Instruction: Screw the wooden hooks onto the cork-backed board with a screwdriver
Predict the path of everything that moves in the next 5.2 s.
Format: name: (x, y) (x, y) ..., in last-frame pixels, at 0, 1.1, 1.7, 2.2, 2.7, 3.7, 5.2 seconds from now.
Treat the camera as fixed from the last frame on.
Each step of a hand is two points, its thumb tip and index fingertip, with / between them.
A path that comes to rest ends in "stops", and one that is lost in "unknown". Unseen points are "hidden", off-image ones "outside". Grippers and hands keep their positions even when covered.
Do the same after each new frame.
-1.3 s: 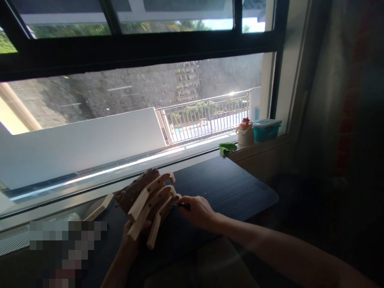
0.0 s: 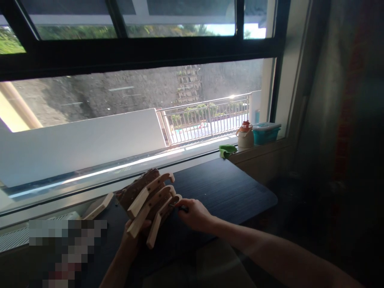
cork-backed board with three wooden hooks: (148, 203) (147, 202) (148, 203) (147, 203) (148, 203) (156, 199) (176, 203)
black-handled screwdriver: (181, 208) (181, 205) (183, 205) (178, 205) (177, 202) (181, 199) hidden
left hand: (150, 221)/(148, 213) (150, 220)/(148, 216) (151, 219)/(148, 213) (146, 210)/(148, 209) (145, 209)/(147, 206) (153, 213)/(150, 206) (158, 215)/(157, 199)
right hand: (180, 212)/(176, 207) (180, 208)/(179, 202) (183, 207)/(183, 204) (182, 209)/(178, 208) (181, 207)/(175, 208) (184, 202)/(181, 199) unknown

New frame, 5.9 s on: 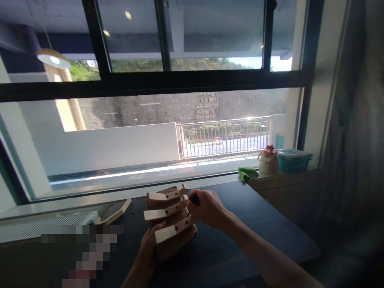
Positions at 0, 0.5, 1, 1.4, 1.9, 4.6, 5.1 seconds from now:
cork-backed board with three wooden hooks: (169, 210) (173, 206) (174, 211) (138, 244) (133, 246) (128, 249) (133, 250)
black-handled screwdriver: (193, 198) (209, 212) (217, 226) (187, 238) (185, 239) (184, 242) (187, 243)
right hand: (188, 199)/(191, 204) (196, 219)/(183, 208) (200, 206)/(199, 215) (173, 241)/(174, 250) (171, 245)/(170, 252) (168, 252)/(165, 248) (174, 256)/(171, 253)

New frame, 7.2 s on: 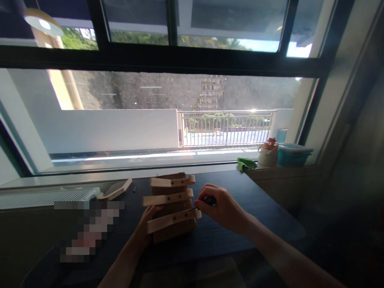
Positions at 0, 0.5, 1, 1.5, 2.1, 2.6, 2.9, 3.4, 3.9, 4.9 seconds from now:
black-handled screwdriver: (206, 202) (206, 184) (199, 202) (200, 208) (194, 209) (194, 209) (195, 207) (190, 208) stops
right hand: (196, 201)/(199, 204) (200, 179)/(204, 185) (191, 200)/(194, 204) (193, 211)/(197, 210) (197, 211)/(195, 217) (198, 213)/(196, 214) (194, 209)/(197, 211) (194, 207)/(191, 213) (197, 207)/(193, 209) (194, 206)/(198, 210)

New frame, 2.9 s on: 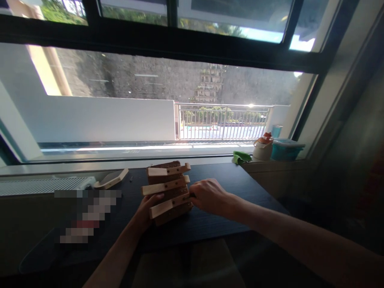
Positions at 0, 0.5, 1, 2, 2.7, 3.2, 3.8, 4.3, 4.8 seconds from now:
cork-backed board with three wooden hooks: (168, 193) (167, 194) (167, 192) (167, 192) (165, 190) (154, 182) (163, 175) (173, 181) (175, 183)
black-handled screwdriver: (192, 196) (187, 196) (189, 193) (189, 195) (194, 193) (177, 201) (189, 181) (203, 180) (203, 183)
left hand: (164, 190)/(164, 187) (165, 195)/(164, 188) (165, 195)/(164, 187) (164, 195)/(162, 187) (165, 194)/(163, 188) (152, 187)/(152, 183) (147, 186)/(150, 179) unknown
right hand: (191, 198)/(194, 200) (191, 195)/(188, 201) (194, 195)/(190, 198) (191, 195)/(195, 198) (193, 194)/(198, 198) (178, 210)/(173, 201) (181, 184)/(182, 188) (198, 181)/(194, 180) (197, 183)/(193, 182)

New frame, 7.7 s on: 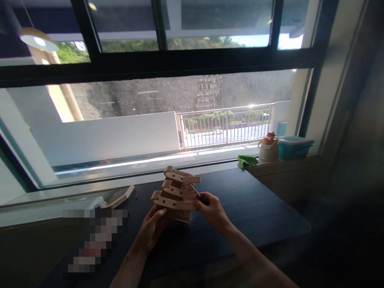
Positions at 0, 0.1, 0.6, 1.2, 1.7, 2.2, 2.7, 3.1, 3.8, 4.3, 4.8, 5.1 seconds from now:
cork-backed board with three wooden hooks: (177, 196) (177, 197) (176, 197) (177, 196) (176, 196) (182, 205) stops
black-handled screwdriver: (200, 197) (199, 198) (195, 201) (193, 204) (185, 205) (182, 205) (181, 206) (184, 201) (185, 206) stops
left hand: (166, 210)/(165, 201) (166, 210)/(166, 200) (167, 212)/(165, 199) (168, 211)/(167, 202) (168, 212)/(166, 202) (172, 215)/(173, 207) stops
right hand: (195, 201)/(194, 198) (194, 204)/(192, 200) (192, 205)/(191, 202) (192, 209)/(189, 204) (187, 210)/(187, 212) (185, 207)/(185, 211) (181, 206)/(179, 210) (179, 198)/(185, 196) (186, 204)/(190, 202) (183, 201)/(190, 203) (183, 206)/(180, 206) (181, 205)/(182, 197)

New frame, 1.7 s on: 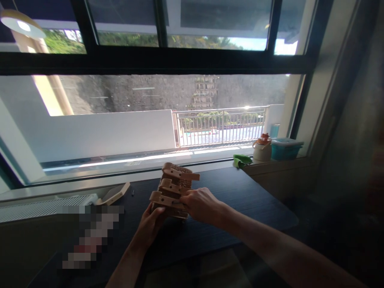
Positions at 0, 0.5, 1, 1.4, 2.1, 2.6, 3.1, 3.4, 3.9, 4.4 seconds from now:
cork-backed board with three wooden hooks: (174, 192) (180, 201) stops
left hand: (166, 207)/(163, 198) (170, 210)/(171, 203) stops
right hand: (185, 205)/(185, 207) (183, 203)/(183, 206) (180, 201)/(178, 205) (177, 193)/(183, 192) (184, 199)/(188, 197) (182, 197)/(188, 198) (182, 201)/(178, 201) (180, 200)/(180, 193) (177, 196)/(183, 195) (184, 200)/(185, 201)

